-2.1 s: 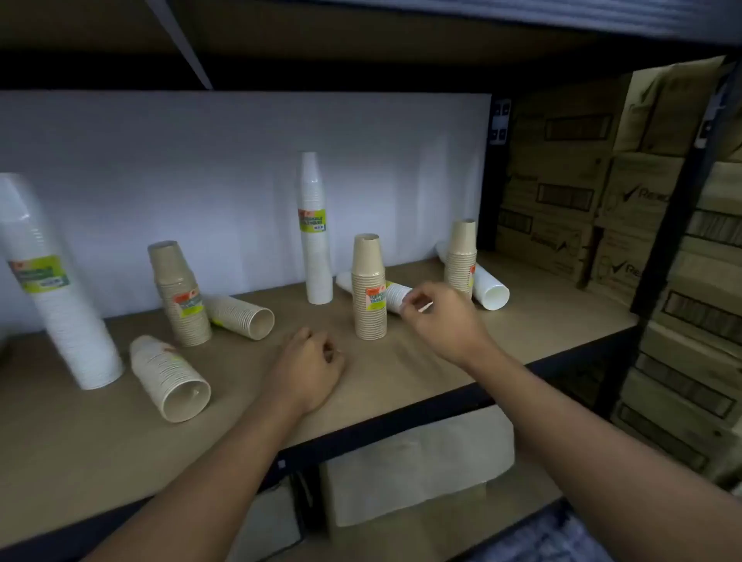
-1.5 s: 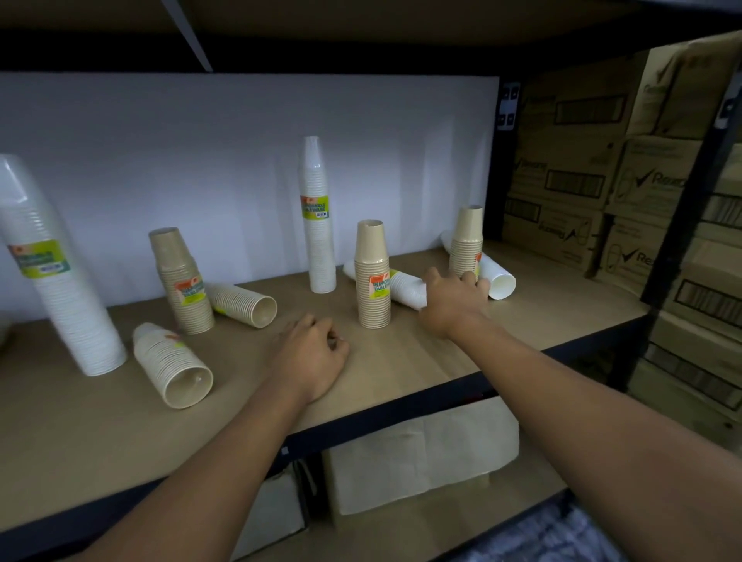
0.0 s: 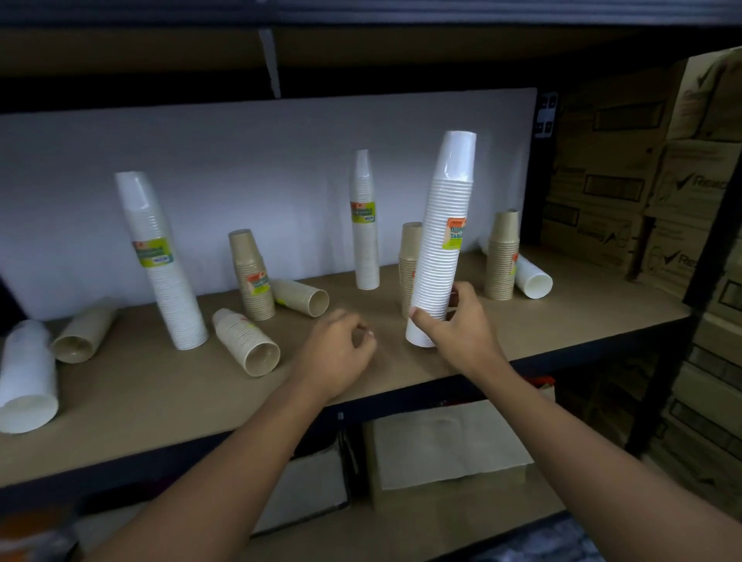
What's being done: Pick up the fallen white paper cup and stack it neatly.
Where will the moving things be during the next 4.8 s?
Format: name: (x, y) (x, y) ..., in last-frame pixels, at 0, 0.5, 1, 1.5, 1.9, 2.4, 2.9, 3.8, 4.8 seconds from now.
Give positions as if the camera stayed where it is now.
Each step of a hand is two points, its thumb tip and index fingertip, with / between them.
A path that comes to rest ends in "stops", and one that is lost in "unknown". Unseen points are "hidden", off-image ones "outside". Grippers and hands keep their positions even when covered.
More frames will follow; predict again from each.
tall white paper cup stack: (442, 241) (269, 236) (126, 298) (140, 283) stops
short brown paper cup stack: (86, 331) (86, 331) (86, 331) (86, 331) (86, 331) (86, 331) (86, 331) (60, 346) (343, 294)
left hand: (369, 330)/(366, 330) (192, 375)/(194, 373) (111, 411)/(115, 408) (119, 396)/(127, 395) (120, 399)/(125, 398) (58, 420)/(64, 423) outside outside (264, 378)/(251, 395)
right hand: (414, 308)/(438, 287) (247, 330)/(281, 296) (118, 381)/(157, 344) (135, 363)/(171, 328) (145, 374)/(185, 332) (95, 390)/(104, 378) (21, 345)/(32, 350) (36, 344)/(76, 340) (340, 317)/(338, 319)

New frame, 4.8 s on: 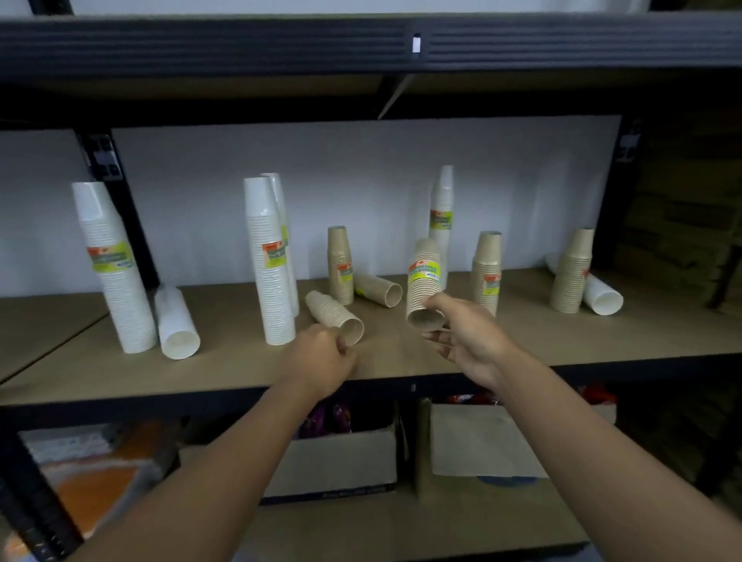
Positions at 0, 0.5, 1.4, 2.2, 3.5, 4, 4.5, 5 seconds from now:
tall white paper cup stack: (175, 320) (175, 320) (175, 320) (175, 320) (168, 282) (172, 266) stops
short brown paper cup stack: (425, 284) (425, 279) (420, 284) (383, 290) hidden hidden hidden hidden
left hand: (350, 349)/(340, 360) (341, 353)/(333, 359) (342, 352)/(333, 356) (154, 347)/(148, 353) (102, 357)/(94, 365) stops
right hand: (423, 303)/(418, 306) (403, 320)/(430, 300) (403, 325)/(434, 308) (183, 304)/(195, 308) (147, 300)/(190, 276) (146, 323)/(191, 281) (157, 335)/(189, 295) (149, 335)/(190, 292)

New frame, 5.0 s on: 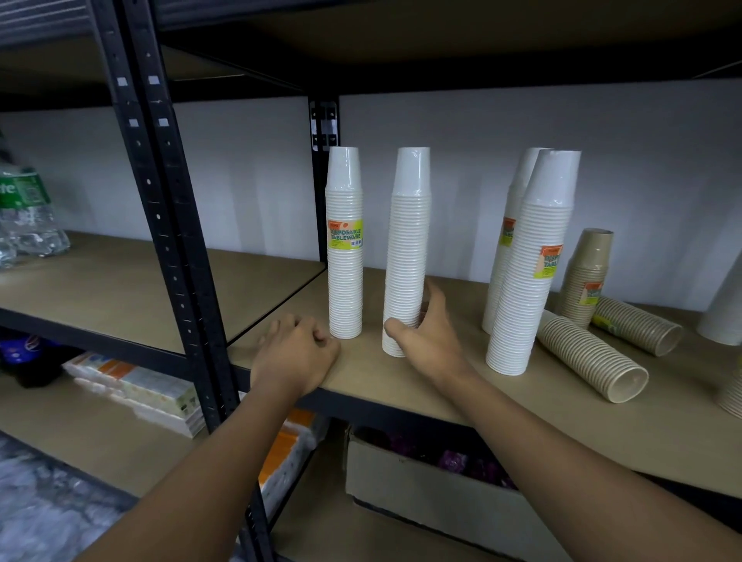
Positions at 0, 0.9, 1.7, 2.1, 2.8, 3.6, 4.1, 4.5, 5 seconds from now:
tall white paper cup stack: (344, 242) (344, 242) (344, 242) (344, 242) (345, 240) (360, 262) (399, 264) (395, 260) (395, 258)
left hand: (333, 336)/(321, 340) (332, 335)/(321, 338) (333, 336)/(321, 338) (332, 338)/(322, 343) (307, 329)/(299, 335) (336, 336)/(328, 338) (352, 336)/(344, 338) stops
right hand: (383, 325)/(420, 283) (382, 324)/(415, 302) (383, 327)/(412, 306) (386, 313)/(419, 291) (323, 299)/(369, 272) (355, 343)/(383, 300) (378, 342)/(412, 312) (378, 352)/(408, 322) (377, 346)/(406, 322)

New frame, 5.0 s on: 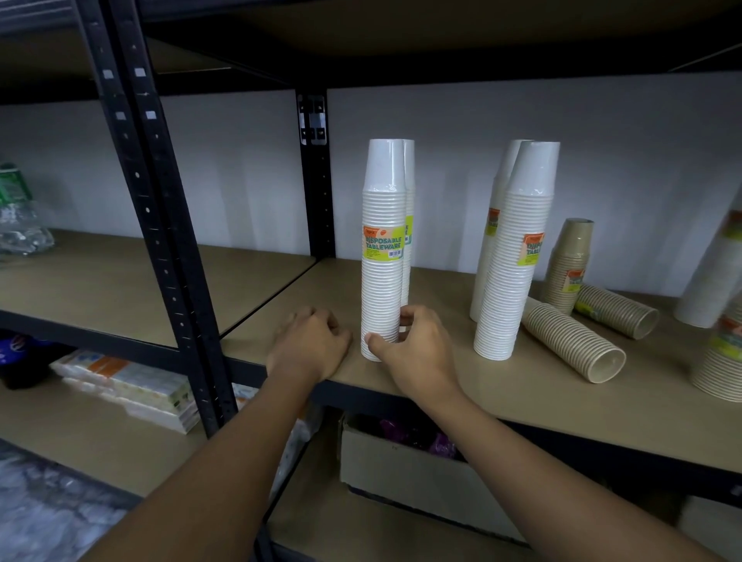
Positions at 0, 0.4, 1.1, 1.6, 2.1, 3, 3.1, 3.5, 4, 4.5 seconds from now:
tall white paper cup stack: (517, 251) (517, 251) (517, 251) (513, 250) (453, 249) (434, 242) stops
right hand: (368, 335)/(396, 311) (369, 337)/(398, 313) (428, 310)/(458, 287) (486, 330)/(519, 300) (432, 325)/(457, 307) (415, 319)/(447, 300) (417, 322)/(448, 294) (419, 326)/(442, 298) (420, 324)/(442, 298) (421, 319)/(447, 295)

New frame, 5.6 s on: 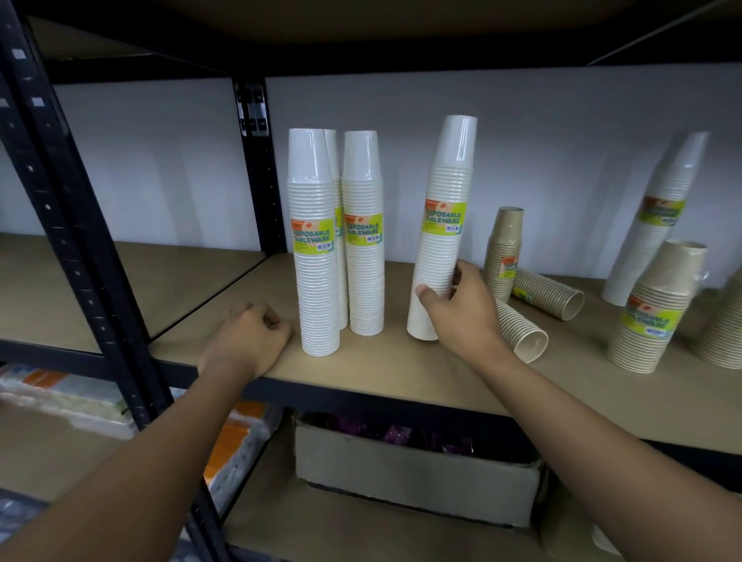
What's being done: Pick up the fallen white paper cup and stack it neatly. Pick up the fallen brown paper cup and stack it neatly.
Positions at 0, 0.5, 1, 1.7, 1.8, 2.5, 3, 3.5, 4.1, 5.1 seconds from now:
tall white paper cup stack: (443, 227) (381, 250) (372, 248) (358, 244) stops
left hand: (288, 321)/(280, 325) (286, 323)/(280, 326) (286, 322)/(278, 325) (285, 322)/(278, 323) (284, 322)/(278, 323) (280, 335)/(276, 344) (496, 366)/(485, 373) (495, 327)/(482, 329) outside outside
right hand: (421, 284)/(444, 263) (373, 321)/(394, 284) (361, 335)/(385, 304) (347, 329)/(370, 297) (346, 328)/(370, 296) (376, 333)/(398, 310) (571, 346)/(579, 332) outside outside outside

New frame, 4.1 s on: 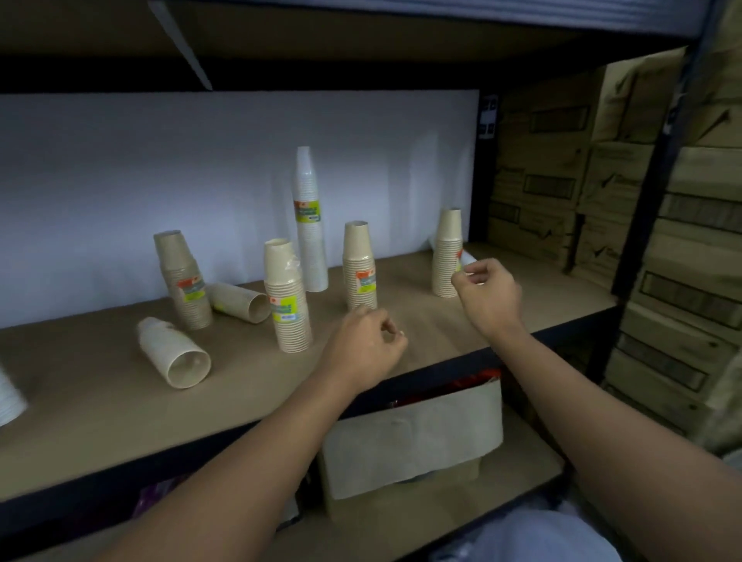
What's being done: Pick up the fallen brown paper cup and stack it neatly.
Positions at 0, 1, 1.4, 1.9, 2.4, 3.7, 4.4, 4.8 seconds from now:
tall white paper cup stack: (466, 257) (482, 255) (499, 241) (488, 221) (261, 196) (32, 296) (13, 299) (4, 302)
left hand: (401, 333)/(394, 338) (435, 312)/(425, 314) (437, 315)/(428, 316) (383, 319)/(376, 318) (180, 367)/(176, 370) outside outside outside
right hand: (457, 273)/(465, 269) (487, 268)/(507, 257) (492, 254)/(506, 265) (443, 288)/(468, 266) (218, 323)/(257, 272) (21, 410)/(54, 352) outside/(41, 356) outside/(40, 358)

